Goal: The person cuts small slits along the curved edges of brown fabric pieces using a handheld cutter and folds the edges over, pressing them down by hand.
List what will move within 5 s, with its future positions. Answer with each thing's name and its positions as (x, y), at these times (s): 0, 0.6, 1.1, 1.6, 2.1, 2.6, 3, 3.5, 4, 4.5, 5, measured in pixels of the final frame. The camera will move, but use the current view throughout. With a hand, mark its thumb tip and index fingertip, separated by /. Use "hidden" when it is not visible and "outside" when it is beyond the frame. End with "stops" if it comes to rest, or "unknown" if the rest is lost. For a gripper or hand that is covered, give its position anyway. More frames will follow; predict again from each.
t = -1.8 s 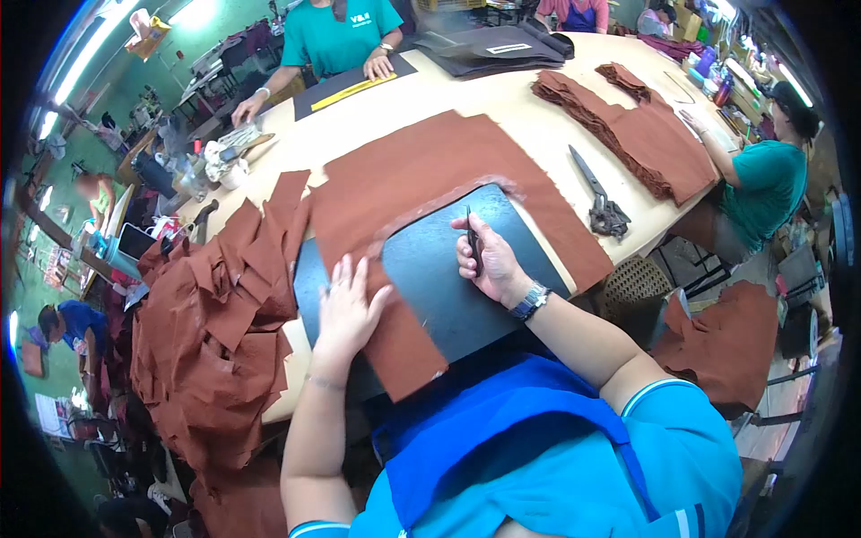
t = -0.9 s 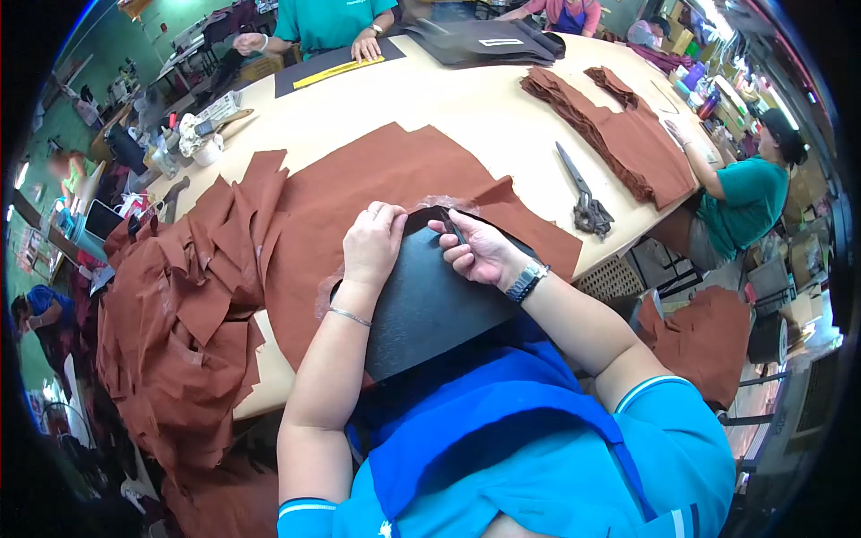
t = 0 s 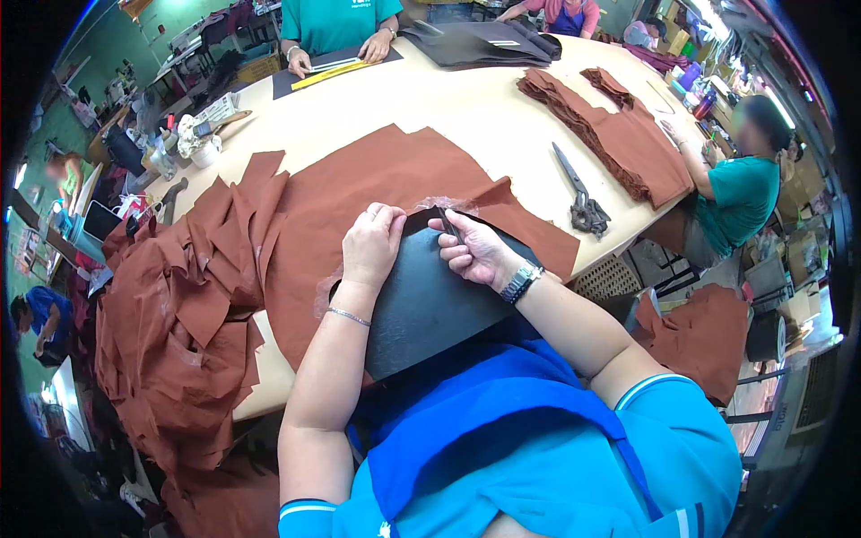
brown U-shaped fabric piece: (377, 172) (378, 173) (377, 172) (381, 190) (379, 193) (310, 276) (334, 269) (330, 269) (369, 309) (362, 298) (356, 306)
small black thread snips: (449, 226) (448, 230) (448, 232) (540, 165) (547, 172) stops
left hand: (402, 217)/(399, 218) (402, 217)/(398, 218) (403, 218)/(398, 218) (353, 271)/(355, 226) (375, 238)/(341, 202) (385, 347)/(339, 318) (464, 279)/(437, 254) (424, 255)/(427, 249) (399, 253)/(416, 254) (384, 235)/(393, 235) (381, 234)/(394, 231)
right hand: (449, 209)/(433, 223) (446, 213)/(430, 228) (450, 212)/(433, 227) (531, 157)/(532, 146) (476, 240)/(479, 210) (495, 250)/(496, 242) (518, 181)/(515, 161) (463, 253)/(460, 251) (463, 268)/(450, 253) (450, 271)/(433, 251) (448, 260)/(425, 245)

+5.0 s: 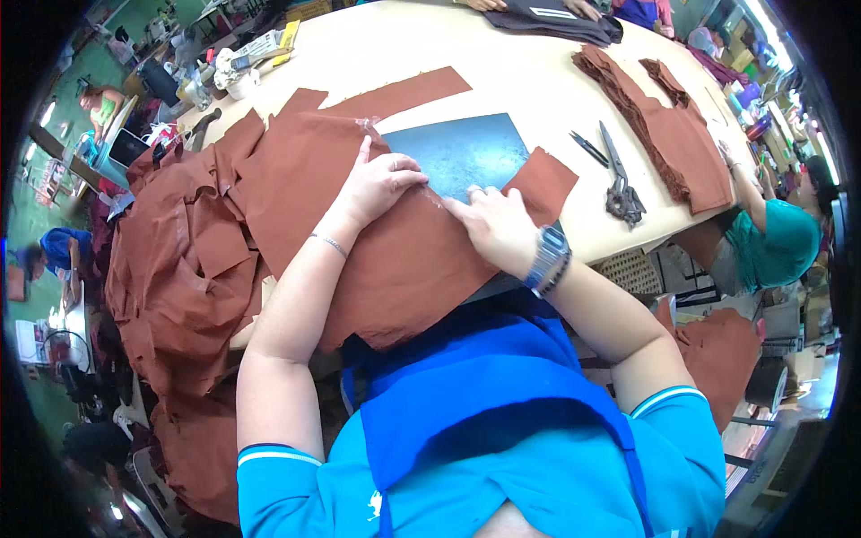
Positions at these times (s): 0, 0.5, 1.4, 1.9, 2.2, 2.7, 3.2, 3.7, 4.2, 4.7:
brown U-shaped fabric piece: (370, 249) (405, 237) (468, 246) (457, 254) (444, 272) (434, 281) (428, 286) (414, 274) (405, 273) (392, 273)
left hand: (408, 180)/(421, 179) (389, 224)/(372, 190) (437, 203)/(442, 195) (434, 206)/(437, 201) (429, 211)/(431, 202) (407, 233)/(408, 228) (386, 238)/(388, 233) (369, 241)/(375, 240) (348, 240)/(351, 242) (341, 241)/(350, 236)
right hand: (472, 217)/(450, 198) (544, 165)/(527, 157) (483, 185)/(476, 167) (467, 222)/(474, 169) (445, 236)/(446, 196) (435, 265)/(432, 206) (417, 273)/(412, 223) (405, 280)/(400, 228) (398, 287)/(390, 233) (386, 291)/(374, 234)

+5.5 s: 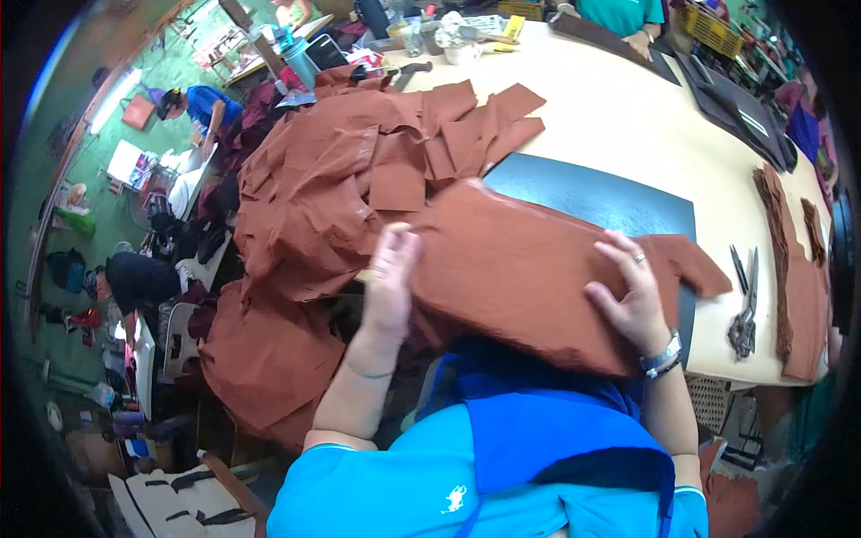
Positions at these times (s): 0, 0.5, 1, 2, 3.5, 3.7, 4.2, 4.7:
brown U-shaped fabric piece: (511, 276) (171, 294) (274, 360) stops
brown U-shaped fabric piece: (323, 175) (323, 175) (318, 189) (440, 160) (594, 194) (594, 198) (621, 201) (637, 189)
small black thread snips: (739, 268) (739, 268) (739, 268) (739, 268) (668, 220) (680, 219) (591, 248) (608, 220)
left hand: (408, 233)/(412, 222) (85, 358)/(82, 348) (279, 291)/(270, 292) (618, 222)/(629, 236) (495, 221)/(499, 215) (468, 220)/(473, 205) (512, 269)/(500, 277) (553, 266)/(548, 263)
right hand: (591, 288)/(600, 247) (609, 272)/(610, 251) (607, 274)/(611, 255) (655, 244)/(632, 236) (660, 223)/(677, 221) (671, 220)/(685, 219) (589, 255)/(599, 244) (605, 228)/(615, 222)

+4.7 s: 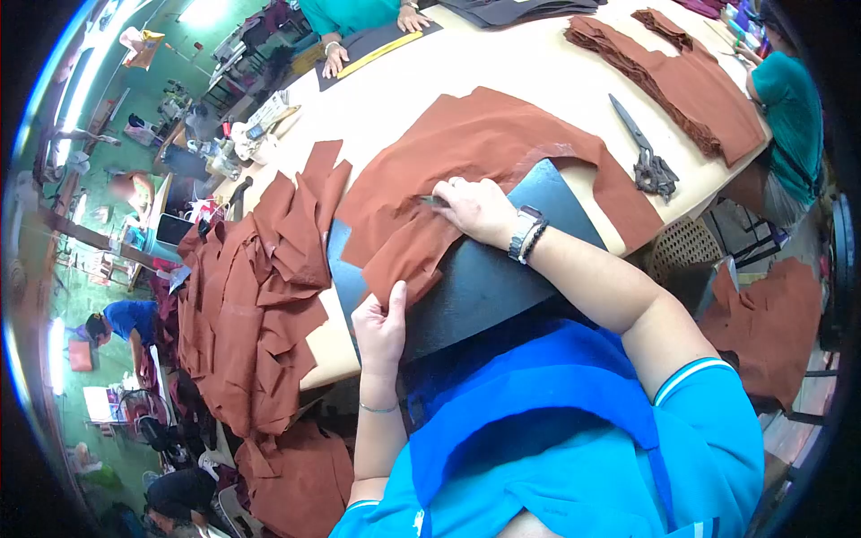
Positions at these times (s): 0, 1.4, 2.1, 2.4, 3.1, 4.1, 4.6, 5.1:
brown U-shaped fabric piece: (457, 148) (439, 173) (439, 180) (439, 179) (438, 177) (410, 193) (405, 181) (397, 182)
small black thread snips: (437, 202) (461, 229) (456, 271) (458, 269) (454, 270) (443, 199) (515, 208) (515, 201)
left hand: (404, 284)/(404, 282) (413, 285)/(400, 255) (411, 291)/(393, 261) (410, 290)/(392, 259) (409, 291)/(394, 262) (368, 256)/(363, 239) (462, 207)/(460, 204) (458, 207)/(458, 203)
right hand: (438, 211)/(443, 198) (436, 246)/(445, 238) (445, 252)/(442, 280) (449, 250)/(448, 283) (445, 251)/(445, 280) (432, 213)/(438, 199) (517, 188)/(501, 209) (517, 180)/(502, 199)

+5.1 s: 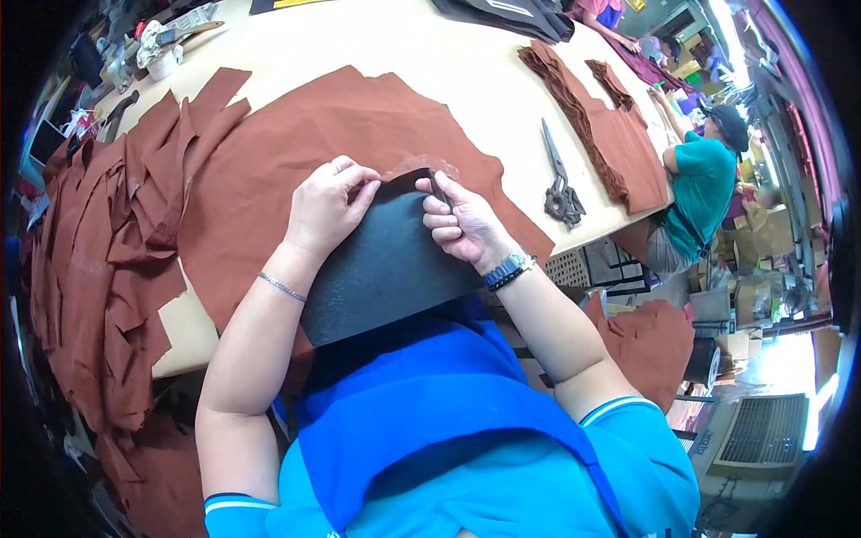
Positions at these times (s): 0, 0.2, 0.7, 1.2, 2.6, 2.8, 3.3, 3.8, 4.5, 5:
brown U-shaped fabric piece: (309, 134) (307, 134) (307, 136) (313, 133) (281, 145) (325, 144) (284, 233) (308, 226) (332, 253) (327, 248)
small black thread snips: (439, 192) (439, 195) (434, 190) (444, 190) (533, 153) stops
left hand: (372, 182)/(372, 178) (372, 182)/(372, 178) (373, 182)/(372, 180) (374, 184)/(373, 185) (342, 120)/(287, 99) (349, 191)/(319, 127) (406, 248)/(394, 184) (428, 227)/(417, 196) (386, 192)/(399, 194) (368, 178)/(379, 178)
right hand: (442, 170)/(419, 186) (440, 175)/(420, 190) (437, 168)/(418, 184) (447, 173)/(424, 190) (403, 240)/(421, 193) (452, 214)/(453, 177) (522, 175)/(516, 159) (448, 205)/(435, 188) (461, 217)/(445, 202) (444, 222)/(425, 198)

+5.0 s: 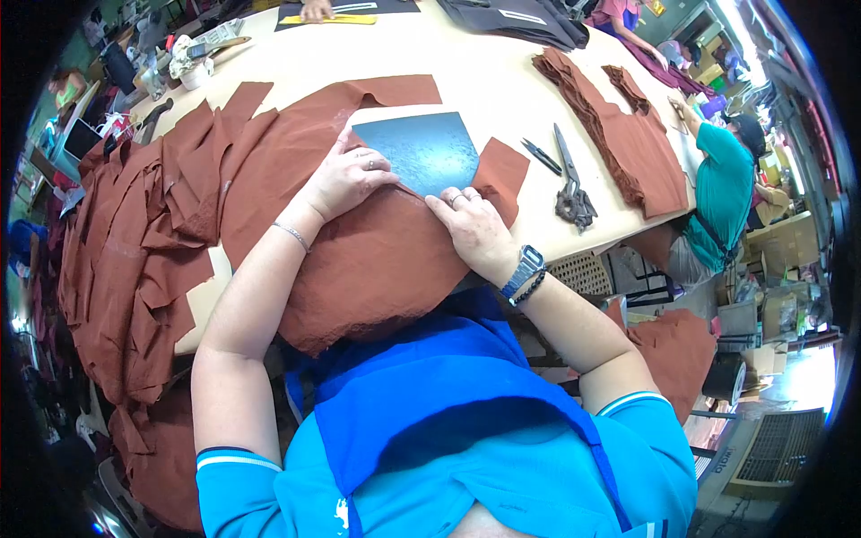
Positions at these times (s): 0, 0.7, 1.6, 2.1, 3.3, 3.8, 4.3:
brown U-shaped fabric piece: (343, 242) (345, 244) (415, 233) (411, 245) (400, 266) (399, 264) (390, 266)
left hand: (381, 180)/(391, 180) (383, 175)/(388, 174) (401, 320)/(382, 258) (392, 197)/(389, 183) (351, 234)/(353, 225) (331, 245)/(337, 236) (305, 251)/(313, 244)
right hand: (450, 220)/(433, 198) (441, 208)/(416, 190) (448, 167)/(442, 137) (427, 189)/(423, 164) (377, 245)/(381, 199) (360, 268)/(360, 216) (342, 280)/(343, 231)

